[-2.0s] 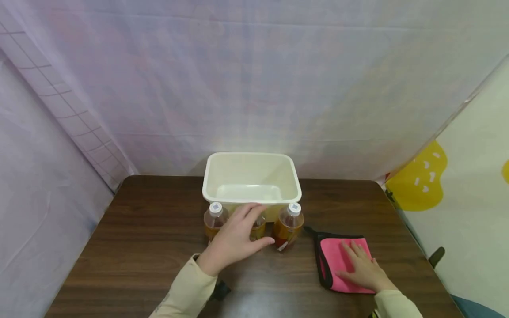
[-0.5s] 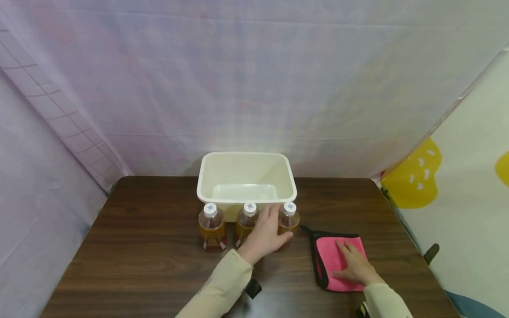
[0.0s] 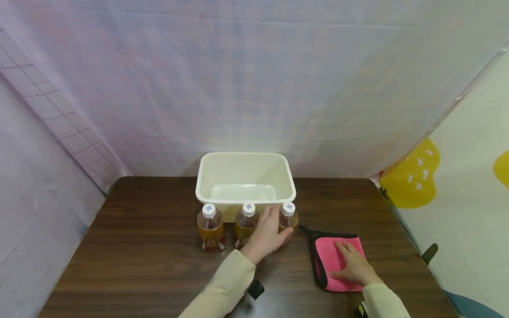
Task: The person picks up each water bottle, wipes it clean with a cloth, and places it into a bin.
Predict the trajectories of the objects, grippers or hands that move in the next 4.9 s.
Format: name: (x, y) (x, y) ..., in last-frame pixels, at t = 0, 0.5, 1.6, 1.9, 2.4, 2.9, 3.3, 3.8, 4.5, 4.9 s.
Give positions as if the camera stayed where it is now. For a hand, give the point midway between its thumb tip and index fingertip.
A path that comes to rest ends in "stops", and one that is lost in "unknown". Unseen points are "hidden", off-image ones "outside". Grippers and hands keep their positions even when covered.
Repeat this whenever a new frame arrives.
pink cloth with black trim: (337, 261) (337, 261) (335, 264) (336, 266) (337, 266) (336, 266) (331, 258) (324, 244) (310, 230) (306, 227)
right hand: (336, 255) (336, 256) (335, 257) (336, 258) (335, 260) (337, 261) (340, 253) (332, 240) (315, 225) (310, 223)

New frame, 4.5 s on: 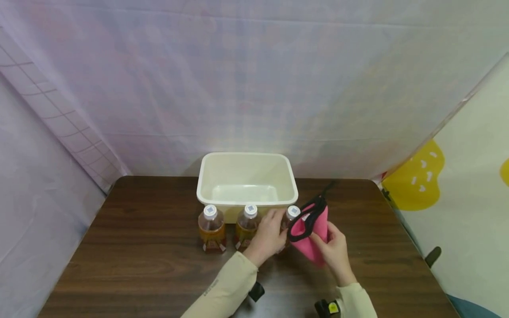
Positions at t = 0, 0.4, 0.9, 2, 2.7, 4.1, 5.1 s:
pink cloth with black trim: (312, 232) (308, 230) (308, 232) (304, 249) (309, 229) (306, 239) (306, 233)
right hand: (317, 228) (312, 225) (313, 232) (308, 241) (314, 227) (311, 234) (311, 233)

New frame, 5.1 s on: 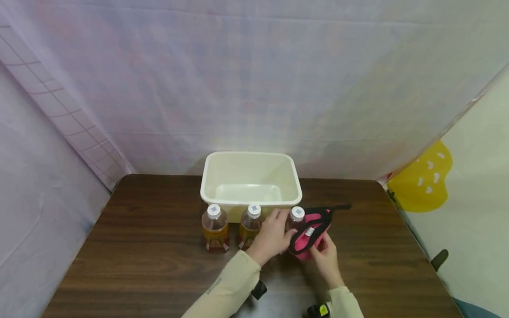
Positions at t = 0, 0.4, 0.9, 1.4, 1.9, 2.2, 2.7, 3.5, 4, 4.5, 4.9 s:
pink cloth with black trim: (310, 233) (306, 241) (305, 245) (313, 240) (328, 248) (330, 250) (325, 247) (316, 233) (313, 234) (313, 240) (308, 252)
right hand: (315, 234) (311, 237) (312, 241) (321, 239) (336, 250) (337, 250) (333, 251) (321, 233) (319, 235) (319, 243) (315, 250)

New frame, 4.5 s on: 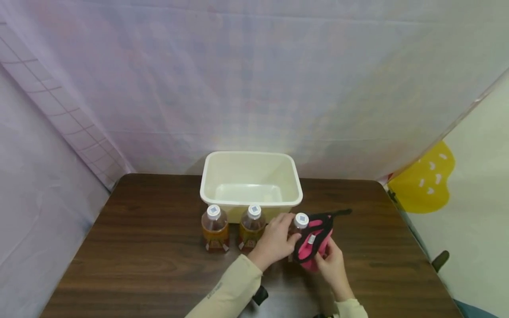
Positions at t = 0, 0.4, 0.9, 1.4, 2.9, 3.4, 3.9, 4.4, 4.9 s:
pink cloth with black trim: (313, 241) (308, 253) (310, 251) (313, 235) (308, 253) (313, 237) (314, 237) (309, 252) (309, 252)

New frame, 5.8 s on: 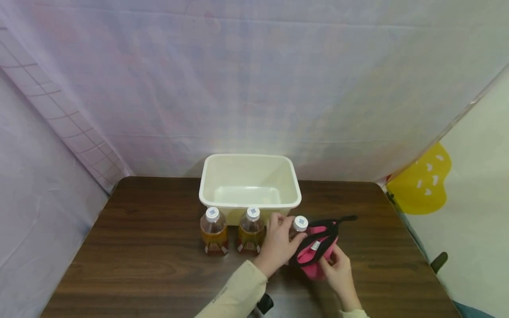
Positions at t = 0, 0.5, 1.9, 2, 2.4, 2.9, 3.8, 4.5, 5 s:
pink cloth with black trim: (317, 247) (318, 248) (313, 237) (314, 237) (313, 245) (309, 257) (312, 239) (309, 257) (309, 258)
right hand: (323, 247) (324, 246) (320, 238) (320, 238) (319, 246) (316, 254) (320, 239) (319, 254) (317, 253)

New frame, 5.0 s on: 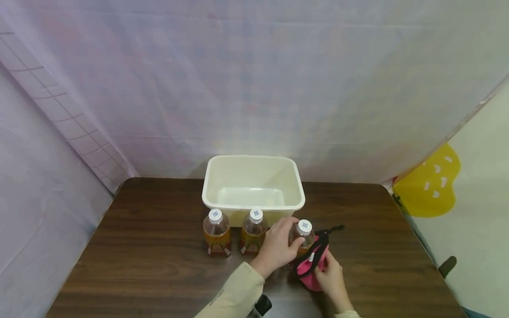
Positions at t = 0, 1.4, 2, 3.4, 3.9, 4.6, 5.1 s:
pink cloth with black trim: (313, 261) (315, 253) (311, 261) (319, 241) (317, 241) (314, 259) (313, 262)
right hand: (321, 256) (322, 251) (320, 256) (328, 237) (326, 239) (324, 257) (322, 258)

